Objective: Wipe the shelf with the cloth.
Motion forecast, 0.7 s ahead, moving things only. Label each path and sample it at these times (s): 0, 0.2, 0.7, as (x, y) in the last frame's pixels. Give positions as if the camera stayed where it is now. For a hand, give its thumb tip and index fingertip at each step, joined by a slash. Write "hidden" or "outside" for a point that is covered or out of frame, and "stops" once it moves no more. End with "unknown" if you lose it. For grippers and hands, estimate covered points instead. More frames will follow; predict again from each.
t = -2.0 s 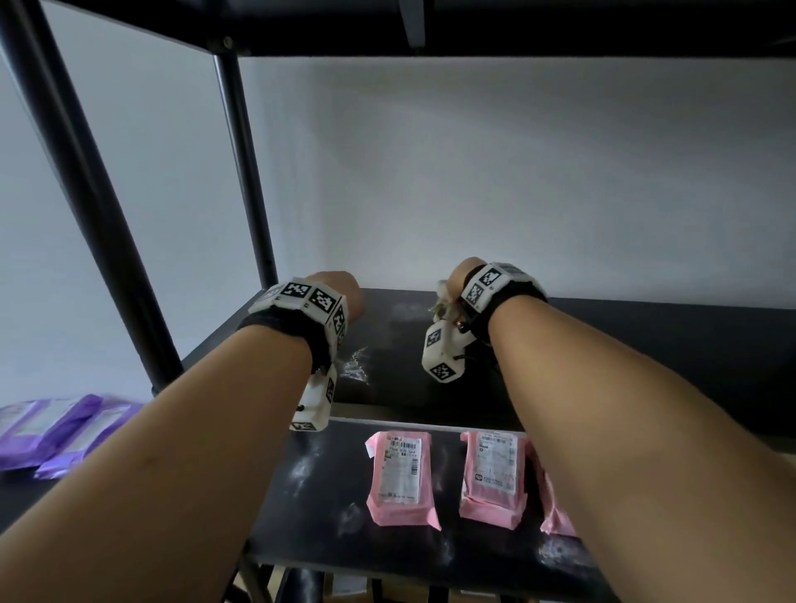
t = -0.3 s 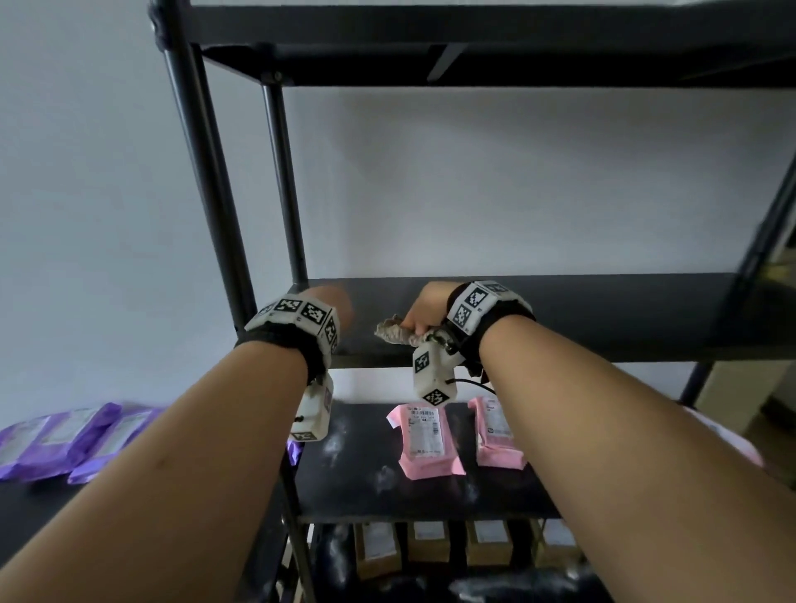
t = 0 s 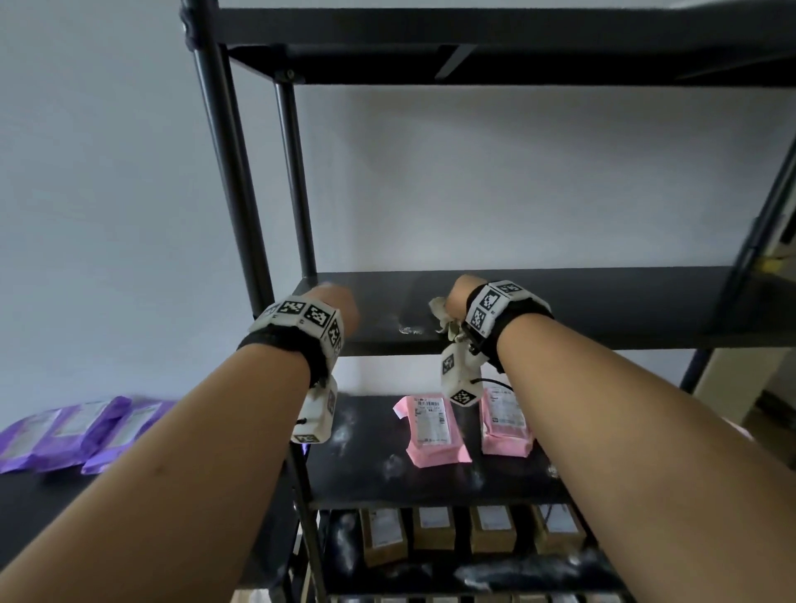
olive green cloth: (442, 315) (425, 316) (423, 294)
right hand: (434, 313)/(457, 322) (427, 313)/(443, 323) (406, 288)/(434, 296)

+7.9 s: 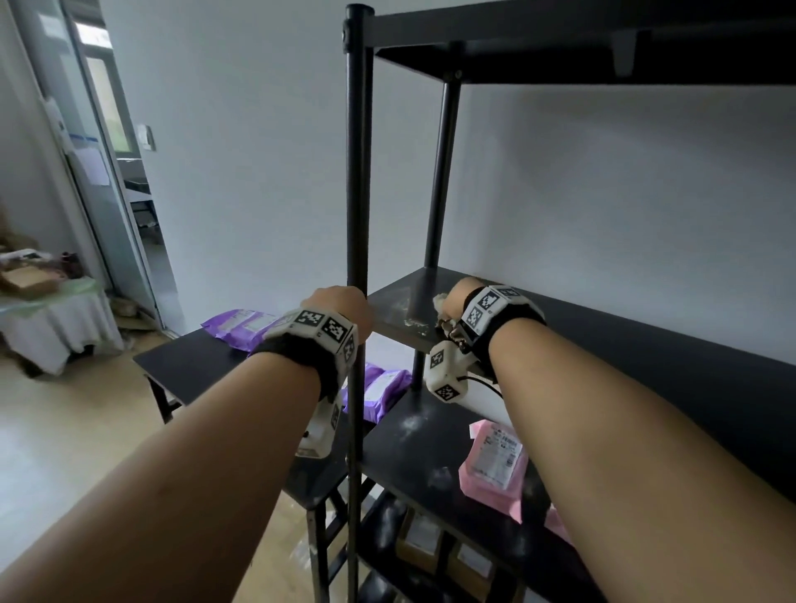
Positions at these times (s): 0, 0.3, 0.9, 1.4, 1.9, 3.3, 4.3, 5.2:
olive green cloth: (442, 308) (404, 303) (395, 296) (388, 291) (394, 312) (408, 300) (391, 329) (368, 323)
left hand: (352, 315)/(354, 321) (349, 314)/(346, 320) (337, 318)/(339, 326) (345, 321)/(343, 326) (344, 333)/(346, 339) (330, 323)/(330, 338) (328, 329)/(327, 340) (306, 328)/(308, 336)
right hand: (430, 309)/(453, 319) (404, 308)/(421, 313) unknown

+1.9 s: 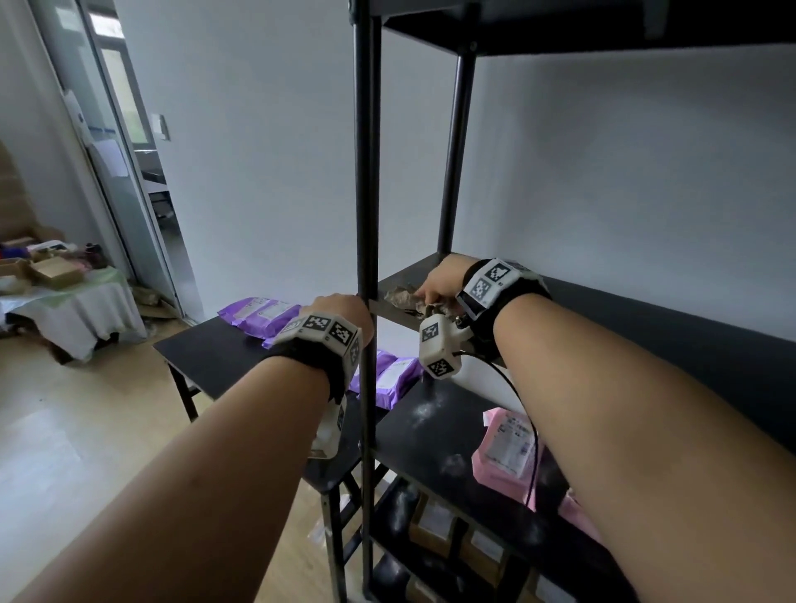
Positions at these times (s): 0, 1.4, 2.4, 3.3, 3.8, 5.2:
olive green cloth: (404, 298) (419, 286) (401, 316) (378, 310) (384, 314) (476, 308)
left hand: (353, 320)/(354, 326) (339, 310)/(339, 325) (337, 316)/(335, 326) (315, 315)/(317, 323) (310, 325)/(312, 335) (382, 311)/(380, 316)
right hand: (417, 294)/(418, 286) (419, 281)/(438, 289) (420, 311)/(405, 304) (390, 301)/(390, 299) (397, 311)/(398, 318) (484, 305)/(503, 314)

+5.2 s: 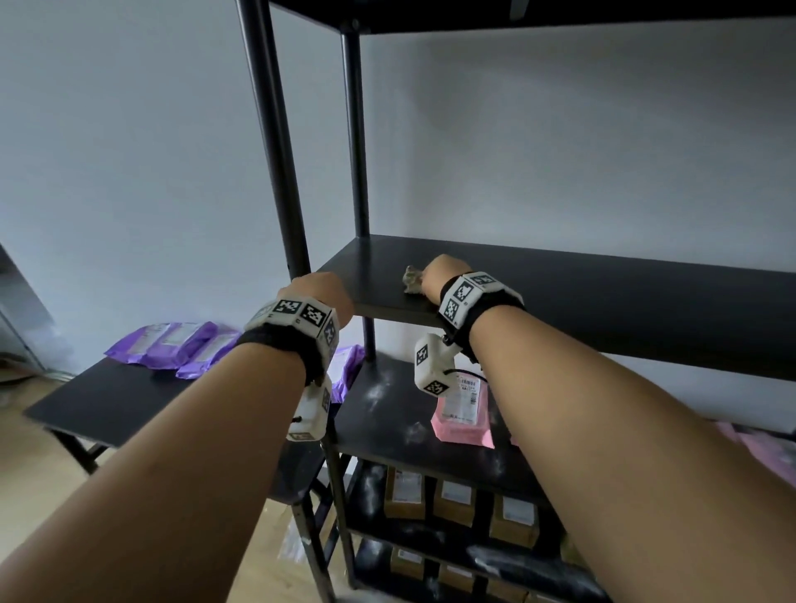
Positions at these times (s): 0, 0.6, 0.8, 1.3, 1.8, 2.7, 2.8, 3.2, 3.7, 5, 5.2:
olive green cloth: (413, 281) (381, 305) (416, 309) (522, 325) (660, 343) outside outside outside outside (509, 328) (421, 319)
left hand: (327, 302)/(324, 308) (310, 326)/(311, 326) (328, 330)/(326, 332) (427, 330)/(426, 338) (596, 342)/(593, 354) outside outside outside outside (422, 361)/(424, 365) (321, 363)/(327, 364)
right hand: (420, 276)/(437, 282) (395, 303)/(394, 306) (429, 309)/(424, 310) (549, 330)/(551, 346) (718, 351)/(710, 365) outside outside outside outside (535, 339)/(512, 327) (438, 329)/(432, 316)

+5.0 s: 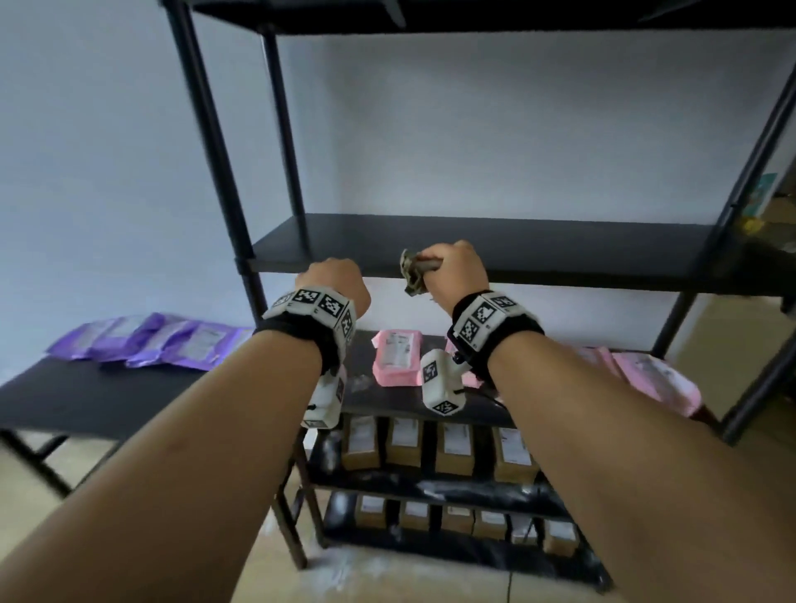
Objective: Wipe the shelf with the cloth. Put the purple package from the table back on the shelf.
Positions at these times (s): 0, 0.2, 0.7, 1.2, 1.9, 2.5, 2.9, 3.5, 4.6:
olive green cloth: (415, 271) (342, 269) (269, 234) (278, 238) (290, 244) stops
purple package with white label: (289, 344) (289, 344) (289, 344) (289, 344) (289, 344) (289, 344) (288, 344) (279, 368) (229, 393)
left hand: (340, 288)/(343, 293) (261, 296)/(267, 300) (190, 282)/(197, 282) (157, 285)/(166, 284) (100, 349)/(114, 346) (188, 359)/(198, 355) (213, 352)/(227, 350) (207, 359)/(222, 356) (184, 411)/(186, 416)
right hand: (424, 268)/(410, 263) (354, 268)/(348, 258) (284, 222)/(279, 215) (263, 229)/(257, 212) (200, 338)/(200, 326) (249, 355)/(252, 347) (273, 344)/(282, 334) (268, 359)/(283, 355) (221, 407)/(226, 399)

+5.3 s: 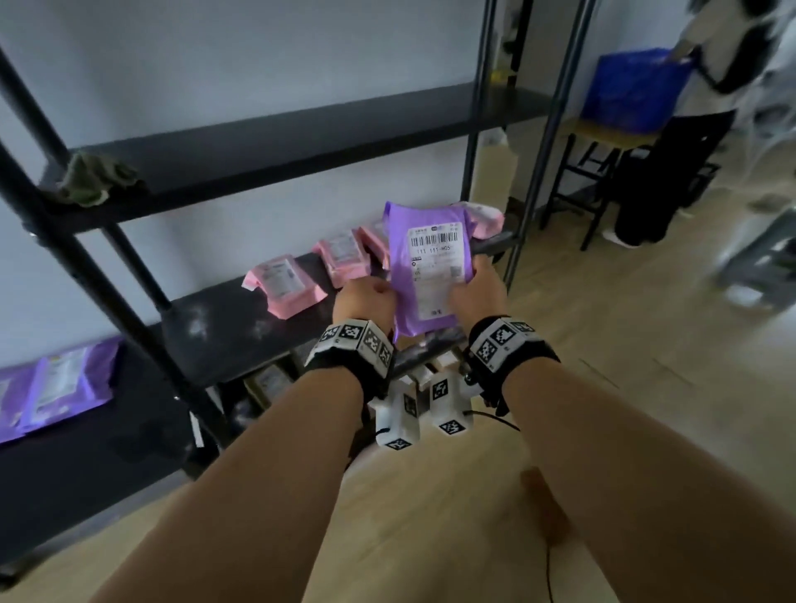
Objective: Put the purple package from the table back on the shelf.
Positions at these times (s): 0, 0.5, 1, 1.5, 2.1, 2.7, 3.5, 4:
purple package with white label: (429, 267) (505, 139) (507, 61) (511, 59) (500, 73) (500, 73) hidden hidden
left hand: (387, 297)/(395, 294) (467, 155)/(472, 161) (478, 76)/(488, 80) (495, 72)/(490, 79) (462, 70)/(456, 72) (230, 146)/(220, 128) outside outside
right hand: (458, 285)/(457, 273) (530, 157)/(527, 148) (529, 66)/(532, 56) (520, 53)/(518, 40) (503, 44)/(499, 27) (304, 111)/(283, 90) (33, 342)/outside (41, 373)/(31, 363)

